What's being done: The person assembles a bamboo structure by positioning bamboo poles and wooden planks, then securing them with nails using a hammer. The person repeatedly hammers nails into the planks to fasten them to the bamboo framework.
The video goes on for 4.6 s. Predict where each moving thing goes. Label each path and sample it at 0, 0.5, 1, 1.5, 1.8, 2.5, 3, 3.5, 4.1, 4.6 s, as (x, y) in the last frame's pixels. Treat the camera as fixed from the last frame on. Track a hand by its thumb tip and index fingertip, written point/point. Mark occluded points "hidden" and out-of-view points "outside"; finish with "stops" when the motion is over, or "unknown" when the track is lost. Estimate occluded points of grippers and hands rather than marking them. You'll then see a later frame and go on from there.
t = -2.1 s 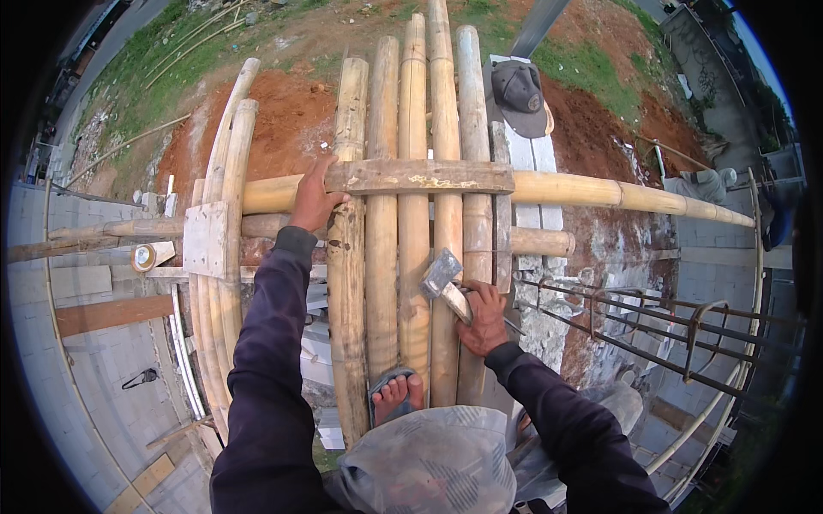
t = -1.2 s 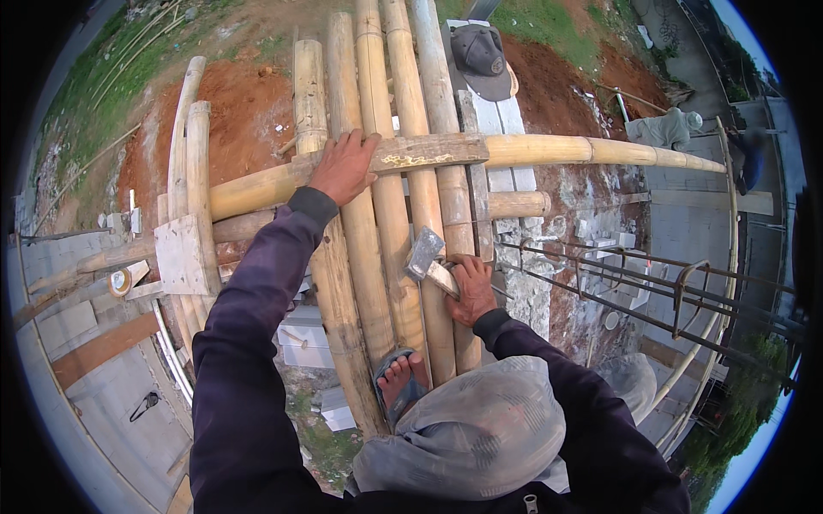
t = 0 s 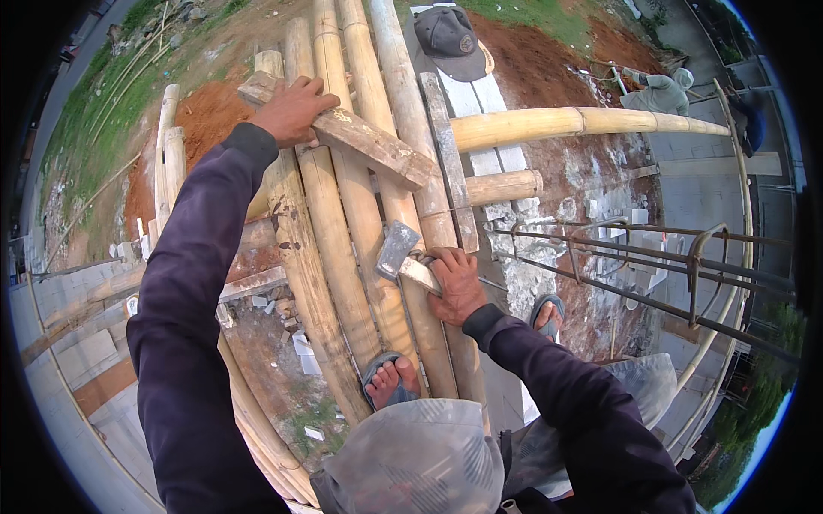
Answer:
hatchet hammer with wooden handle: (408, 261) (407, 260) (411, 261) (413, 258) (417, 260) (472, 188) (455, 123) (451, 122) (547, 95) (449, 118)
short brown wooden plank: (338, 130) (373, 125) (362, 125) (363, 130) (366, 127) (366, 124) (358, 126) (362, 127) stops
left hand: (311, 137)/(335, 99) (345, 155)/(344, 108) (297, 167)/(304, 125) (307, 170)/(307, 123) (300, 167)/(314, 123) (296, 162)/(311, 120) (292, 158)/(313, 113) (292, 161)/(313, 116) (300, 168)/(313, 118) (303, 162)/(318, 116)
right hand: (435, 297)/(432, 268) (434, 294)/(431, 266) (436, 294)/(432, 265) (438, 293)/(432, 264) (437, 294)/(436, 269) (459, 229)/(466, 208) (476, 158)/(488, 110) (477, 161)/(497, 132) (493, 129)/(518, 112) (457, 154)/(473, 141)

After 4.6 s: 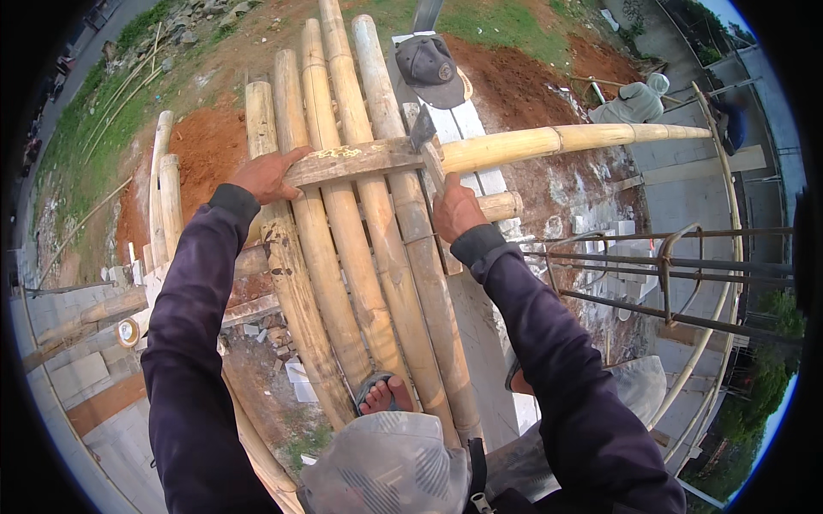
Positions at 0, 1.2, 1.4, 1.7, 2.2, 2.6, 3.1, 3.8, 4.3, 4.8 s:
hatchet hammer with wooden handle: (428, 148) (346, 99) (360, 152) (393, 121) (361, 152) (428, 161) (497, 169) (493, 166) (459, 171) (458, 166)
left hand: (294, 193)/(306, 147) (306, 190)/(287, 143) (309, 192)/(287, 145) (313, 197)/(286, 145) (311, 200)/(289, 163) (313, 197)/(288, 166) (245, 198)/(263, 196) (264, 190)/(258, 201) (264, 192)/(258, 181) (266, 190)/(259, 181)
right hand: (437, 181)/(452, 169) (363, 172)/(377, 159) (369, 196)/(382, 181) (370, 197)/(384, 182) (380, 206)/(393, 194) (437, 203)/(451, 194) (484, 192)/(483, 201) (464, 194)/(465, 197) (455, 198)/(456, 201) (458, 192)/(458, 196)

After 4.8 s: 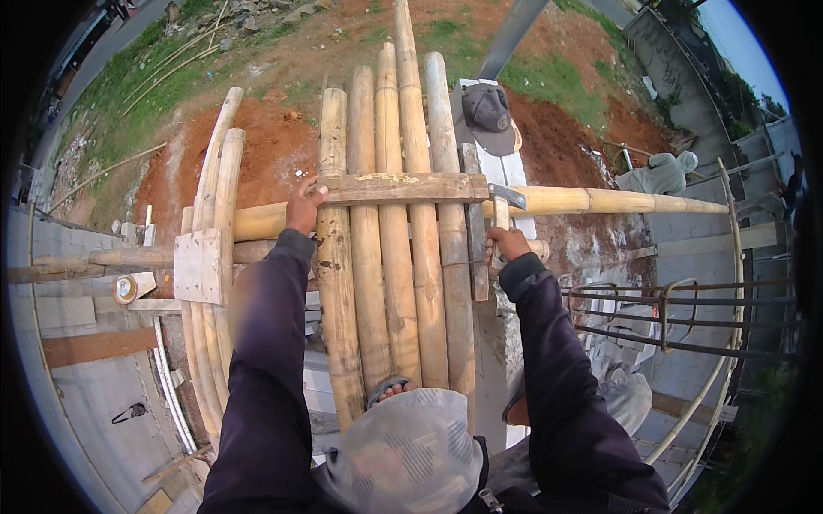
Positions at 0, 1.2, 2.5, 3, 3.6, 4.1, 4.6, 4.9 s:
hatchet hammer with wooden handle: (502, 208) (474, 199) (669, 471) outside outside outside outside outside
left hand: (325, 190)/(319, 179) (324, 189)/(321, 178) (722, 258)/(732, 220) unknown
right hand: (497, 231)/(496, 235) (473, 243)/(485, 235) (641, 465)/(641, 466) outside outside outside outside outside

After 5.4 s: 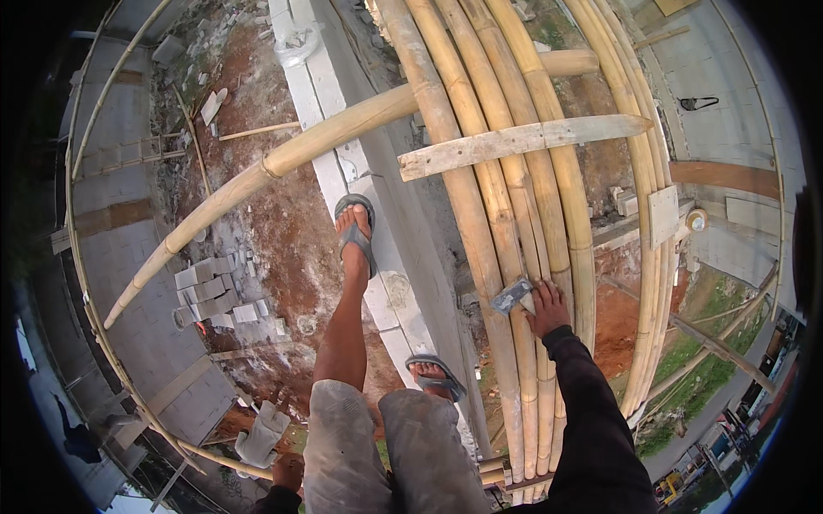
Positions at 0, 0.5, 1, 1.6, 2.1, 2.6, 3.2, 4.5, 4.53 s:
hatchet hammer with wooden handle: (517, 297) (528, 262) (486, 65) (498, 69) (498, 69) (495, 68) (498, 67) (463, 56) (463, 55)
metal nails: hidden hidden hidden hidden hidden hidden (303, 52) (426, 78) (431, 80)
left hand: (298, 460)/(299, 457) (253, 228)/(255, 224) (284, 54)/(282, 55) (296, 65)/(287, 70) (279, 52)/(280, 54) (298, 54)/(294, 58) (299, 56)/(298, 53) (409, 77)/(414, 84) (418, 81)/(422, 87)
right hand: (524, 313)/(534, 288) (530, 278)/(538, 256) (483, 70)/(498, 63) (487, 76)/(502, 67) (488, 75)/(505, 65) (487, 73)/(500, 64) (486, 73)/(501, 66) (460, 63)/(478, 58) (460, 60)/(478, 56)

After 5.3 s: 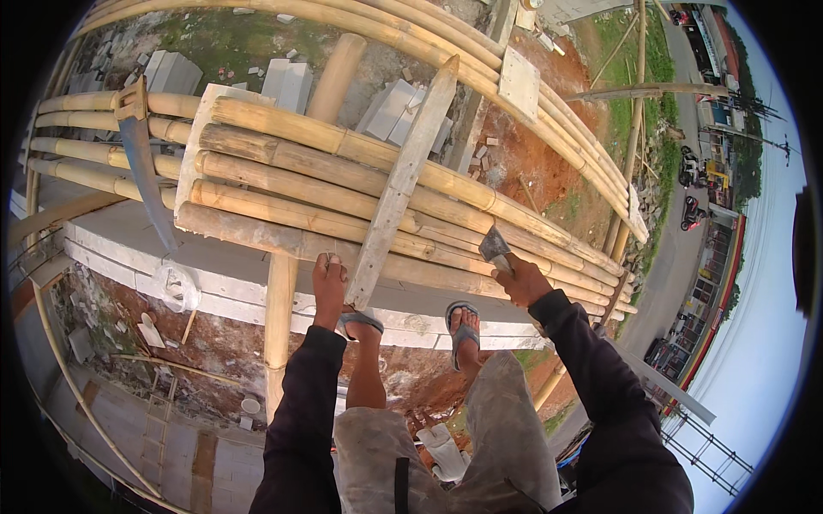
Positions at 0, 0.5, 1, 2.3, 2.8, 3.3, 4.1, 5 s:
hatchet hammer with wooden handle: (498, 253) (424, 175) (425, 170) (404, 205) (392, 248) (396, 254) (529, 217) (405, 248)
metal nails: (329, 261) (347, 223) (341, 221) (359, 246) (358, 246) (315, 284) hidden hidden
left hand: (335, 257)/(338, 258) (350, 231)/(344, 227) (347, 228)/(341, 225) (370, 238)/(366, 235) (370, 234)/(366, 233) (320, 275)/(311, 275) (318, 270)/(316, 271) (320, 268)/(316, 269)
right hand: (492, 270)/(499, 266) (435, 191)/(435, 176) (430, 182)/(434, 169) (427, 222)/(414, 206) (421, 254)/(407, 238) (421, 257)/(408, 244) (475, 265)/(455, 244) (431, 255)/(428, 235)

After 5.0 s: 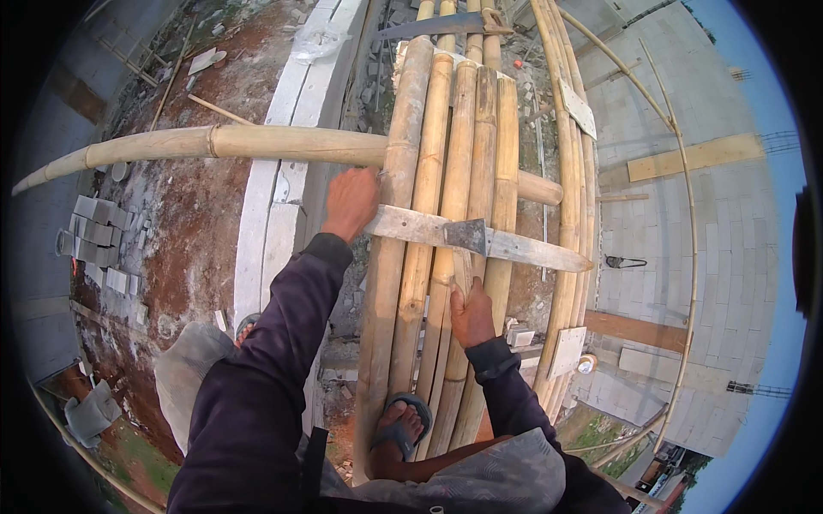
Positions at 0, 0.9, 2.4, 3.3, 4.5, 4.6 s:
hatchet hammer with wooden handle: (463, 253) (483, 369) hidden hidden hidden hidden
left hand: (380, 177)/(371, 177) (217, 266)/(214, 265) (742, 212)/(699, 216) (735, 444)/(732, 442) outside outside
right hand: (469, 287)/(481, 280) (467, 409)/(476, 412) unknown

